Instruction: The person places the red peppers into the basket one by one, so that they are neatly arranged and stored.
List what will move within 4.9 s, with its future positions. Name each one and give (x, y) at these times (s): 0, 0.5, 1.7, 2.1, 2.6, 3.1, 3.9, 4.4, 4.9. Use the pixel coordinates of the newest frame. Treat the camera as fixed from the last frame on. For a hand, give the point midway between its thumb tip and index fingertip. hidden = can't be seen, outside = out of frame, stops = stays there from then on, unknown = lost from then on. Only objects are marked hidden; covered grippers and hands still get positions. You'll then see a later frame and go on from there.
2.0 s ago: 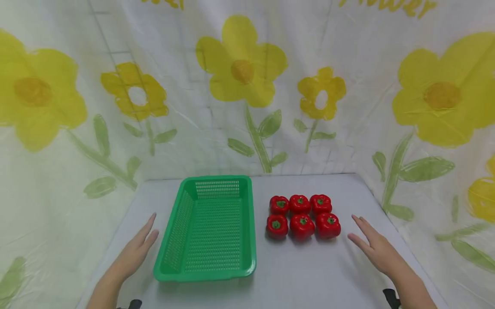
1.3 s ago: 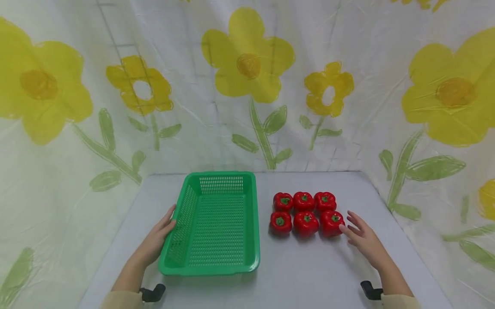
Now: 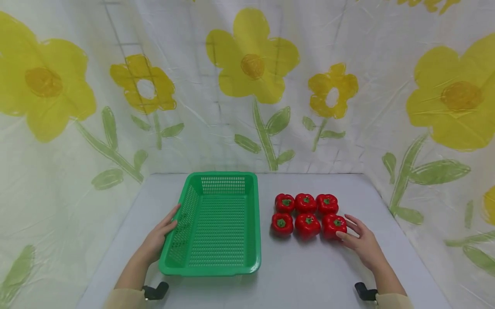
red bell pepper: (334, 227) (338, 224) (328, 203) (318, 199) (305, 195) (296, 192) (281, 189) (272, 187) (262, 183)
right hand: (338, 223) (341, 222) (332, 199) (322, 195) (309, 190) (299, 188) (284, 186) (274, 183) (264, 179)

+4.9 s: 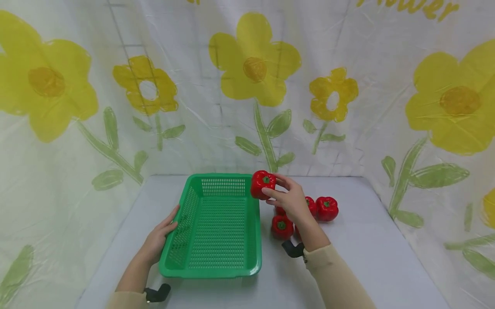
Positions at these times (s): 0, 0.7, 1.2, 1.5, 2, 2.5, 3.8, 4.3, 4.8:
red bell pepper: (263, 185) (248, 182) (234, 181) (226, 181) (216, 181) (212, 185) (207, 196) stops
right hand: (265, 180) (249, 177) (234, 176) (227, 176) (216, 177) (211, 181) (207, 193) (207, 194) (208, 190)

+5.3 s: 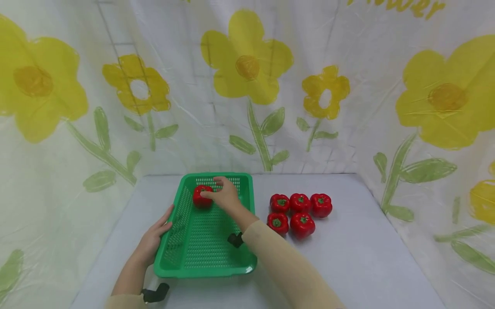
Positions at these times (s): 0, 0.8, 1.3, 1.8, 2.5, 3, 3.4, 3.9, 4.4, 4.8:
right hand: (204, 185) (229, 185) (243, 190) (255, 200) (276, 210) (303, 213) (303, 217) (303, 221) stops

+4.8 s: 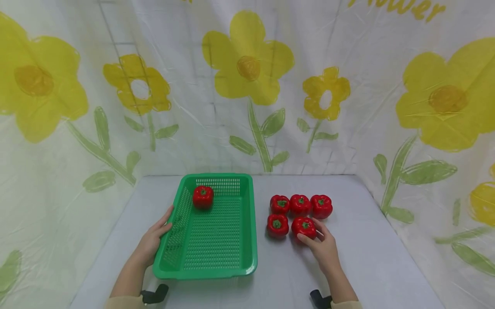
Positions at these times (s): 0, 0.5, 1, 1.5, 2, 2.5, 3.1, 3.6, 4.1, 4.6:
red bell pepper: (303, 229) (307, 229) (307, 219) (301, 212) (290, 203) (276, 196) (259, 186) (248, 181) (239, 179) (230, 180)
right hand: (303, 225) (306, 224) (307, 214) (300, 207) (289, 200) (275, 191) (257, 182) (247, 178) (236, 175) (228, 175)

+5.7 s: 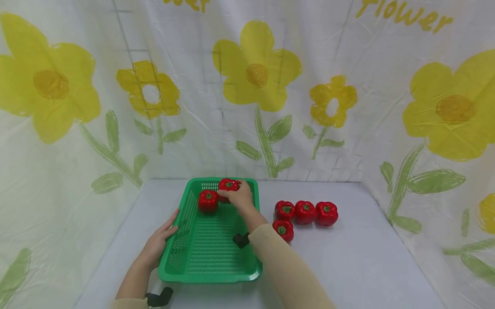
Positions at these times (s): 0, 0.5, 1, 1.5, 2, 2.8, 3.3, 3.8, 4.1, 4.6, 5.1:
red bell pepper: (228, 190) (229, 194) (228, 197) stops
right hand: (226, 185) (226, 190) (226, 194) (226, 195) (227, 196) (229, 186) (229, 180) (239, 183) (246, 187) (262, 197) (274, 211)

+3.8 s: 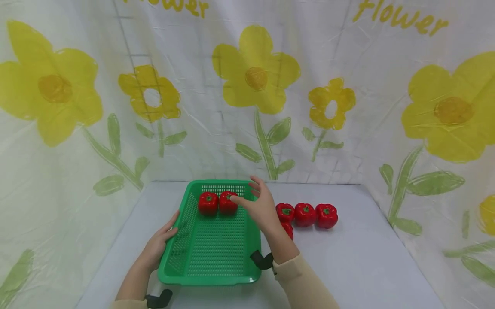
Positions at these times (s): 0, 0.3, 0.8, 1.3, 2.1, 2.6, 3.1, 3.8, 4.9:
red bell pepper: (286, 231) (286, 231) (286, 231) (286, 231) (286, 231) (282, 234) (283, 234) (284, 230) (266, 209)
right hand: (238, 185) (244, 188) (261, 198) (273, 213) (282, 227) (280, 232) (281, 234) (283, 229) (267, 207)

